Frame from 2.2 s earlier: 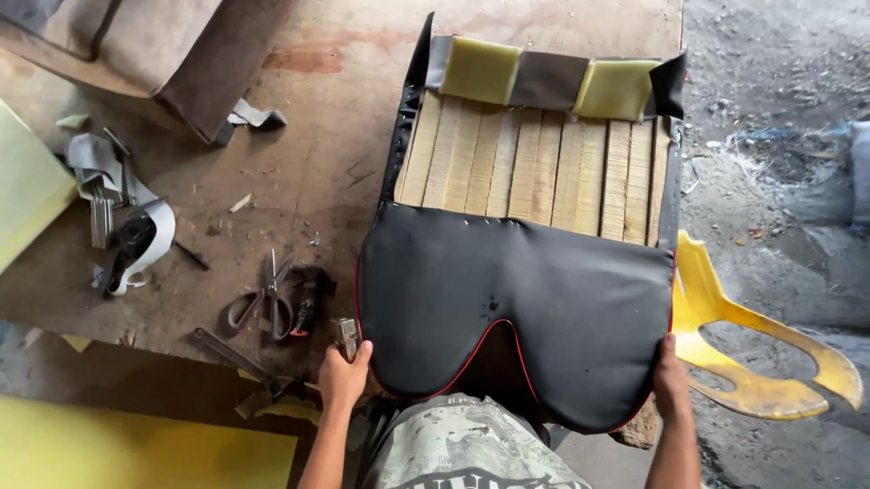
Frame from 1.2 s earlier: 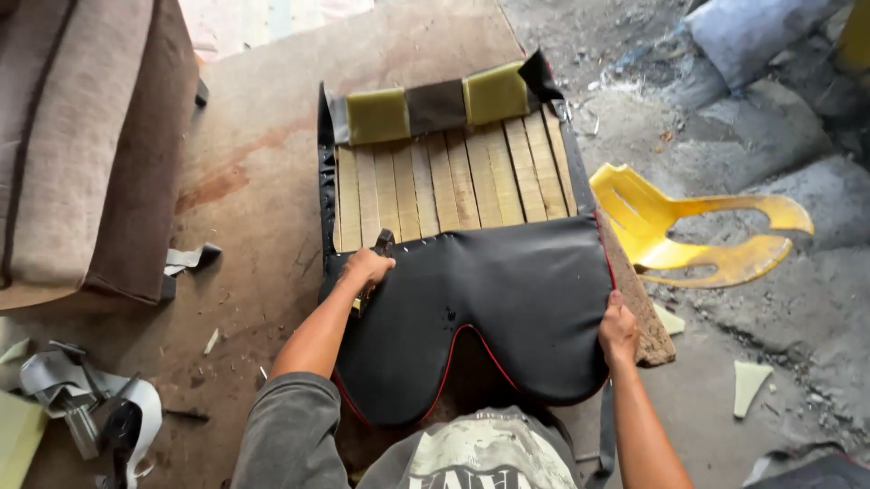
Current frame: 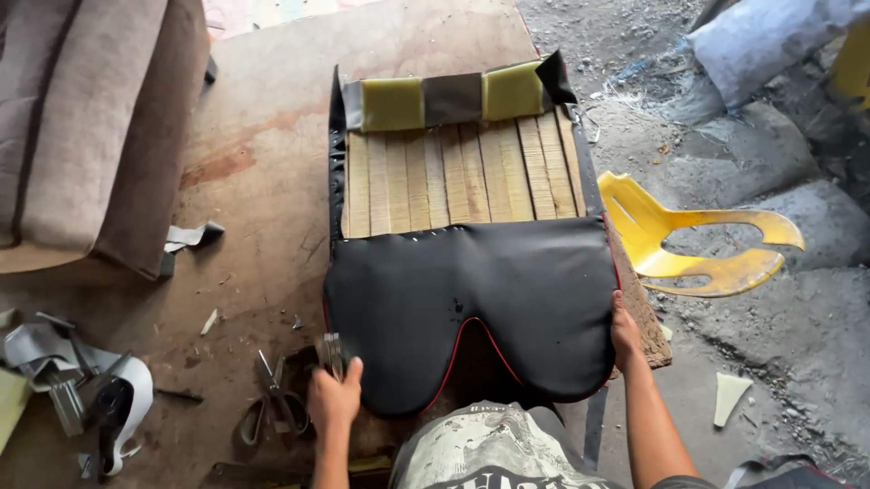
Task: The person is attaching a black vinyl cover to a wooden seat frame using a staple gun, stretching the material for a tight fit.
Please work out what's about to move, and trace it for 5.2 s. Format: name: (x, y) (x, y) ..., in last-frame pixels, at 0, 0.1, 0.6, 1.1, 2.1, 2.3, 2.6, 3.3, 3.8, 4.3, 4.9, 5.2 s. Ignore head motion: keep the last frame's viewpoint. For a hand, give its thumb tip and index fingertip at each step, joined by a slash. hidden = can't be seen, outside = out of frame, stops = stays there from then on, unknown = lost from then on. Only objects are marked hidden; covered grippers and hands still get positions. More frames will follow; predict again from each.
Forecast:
wooden seat frame with black vinyl cover: (466, 239) (466, 236) (501, 245) (490, 225) (491, 222) (493, 221) (497, 223) (513, 215) (516, 212) stops
metal staple gun: (332, 357) (341, 381) (341, 336) (361, 304) (402, 379) (411, 357) (414, 323) (477, 218) (486, 219) (503, 242) (517, 263) (516, 258)
left hand: (357, 360)/(332, 379) (375, 379)/(351, 397) (378, 346)/(355, 368) (382, 323)/(370, 314) (412, 394)/(402, 392) (422, 371)/(410, 371) (427, 338)/(417, 345) (480, 229)/(464, 232) (495, 233)/(469, 229) (512, 254)/(483, 248) (523, 273)/(497, 269) (523, 268)/(497, 267)
right hand: (618, 291)/(605, 304) (607, 291)/(595, 312) (637, 338)/(627, 342) (479, 405)/(490, 408) (526, 274)/(544, 282) (529, 272)/(544, 285) (527, 273)/(546, 285) (533, 269)/(544, 251) stops

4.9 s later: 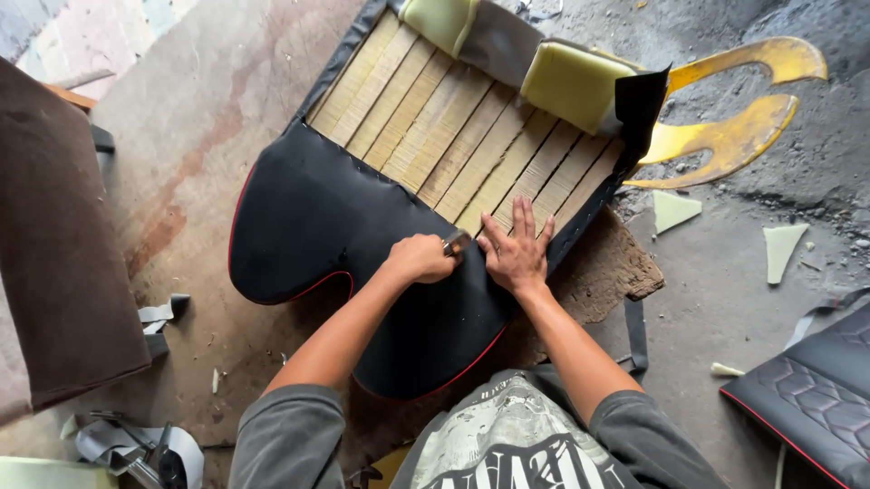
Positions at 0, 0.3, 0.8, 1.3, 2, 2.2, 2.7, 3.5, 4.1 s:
wooden seat frame with black vinyl cover: (432, 190) (433, 189) (433, 193) (430, 201) (431, 196) (431, 197) (429, 200) (409, 222) (396, 225)
metal staple gun: (453, 246) (452, 238) (474, 250) (484, 280) (510, 273) (506, 274) (520, 286) (299, 456) (327, 428)
left hand: (458, 259)/(437, 257) (457, 253)/(436, 255) (464, 268)/(448, 268) (473, 291)/(454, 287) (488, 289)/(472, 288) (482, 291)/(471, 287) (499, 298)/(480, 296) (352, 408)/(353, 415) (388, 396)/(379, 397)
right hand: (477, 238)/(483, 215) (477, 238)/(483, 215) (480, 237)/(485, 215) (494, 237)/(496, 217) (497, 234)/(500, 215) (495, 233)/(499, 215) (498, 232)/(501, 215) (498, 271)/(500, 234) (487, 289)/(495, 254)

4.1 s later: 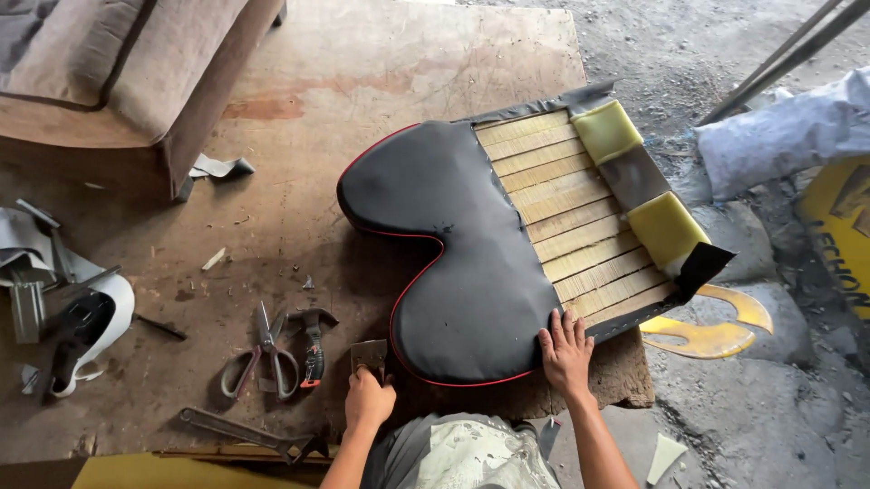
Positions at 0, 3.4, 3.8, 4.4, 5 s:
wooden seat frame with black vinyl cover: (517, 238) outside outside (698, 18) (619, 98)
metal staple gun: (368, 361) (388, 359) stops
left hand: (389, 378)/(371, 377) (382, 115)/(352, 72) (253, 69)/(192, 36) outside outside

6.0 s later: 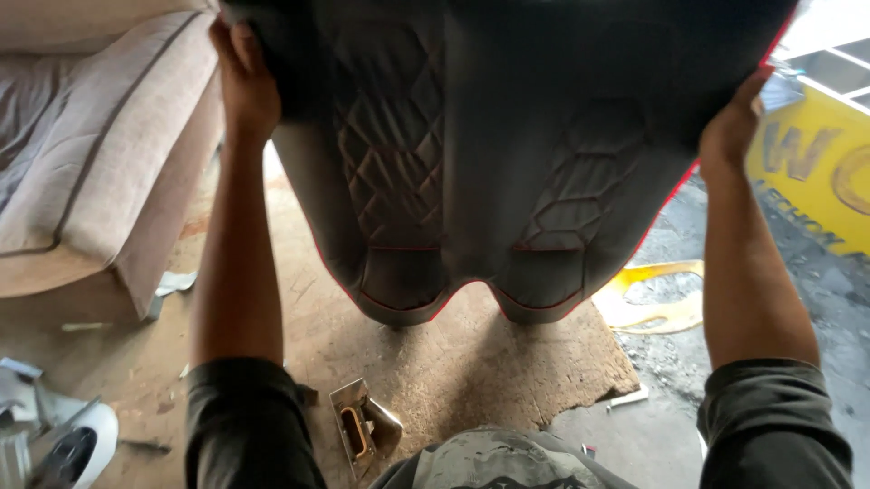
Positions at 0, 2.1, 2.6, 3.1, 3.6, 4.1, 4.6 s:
wooden seat frame with black vinyl cover: (483, 143) (491, 171) (493, 142) (462, 154) (430, 187) (444, 201) (365, 199)
left hand: (239, 28)/(240, 22) (122, 46)/(170, 79) (218, 53)/(228, 78) (214, 42)/(246, 52) (222, 107)/(212, 97) (207, 126)/(222, 119) (214, 140)/(217, 131)

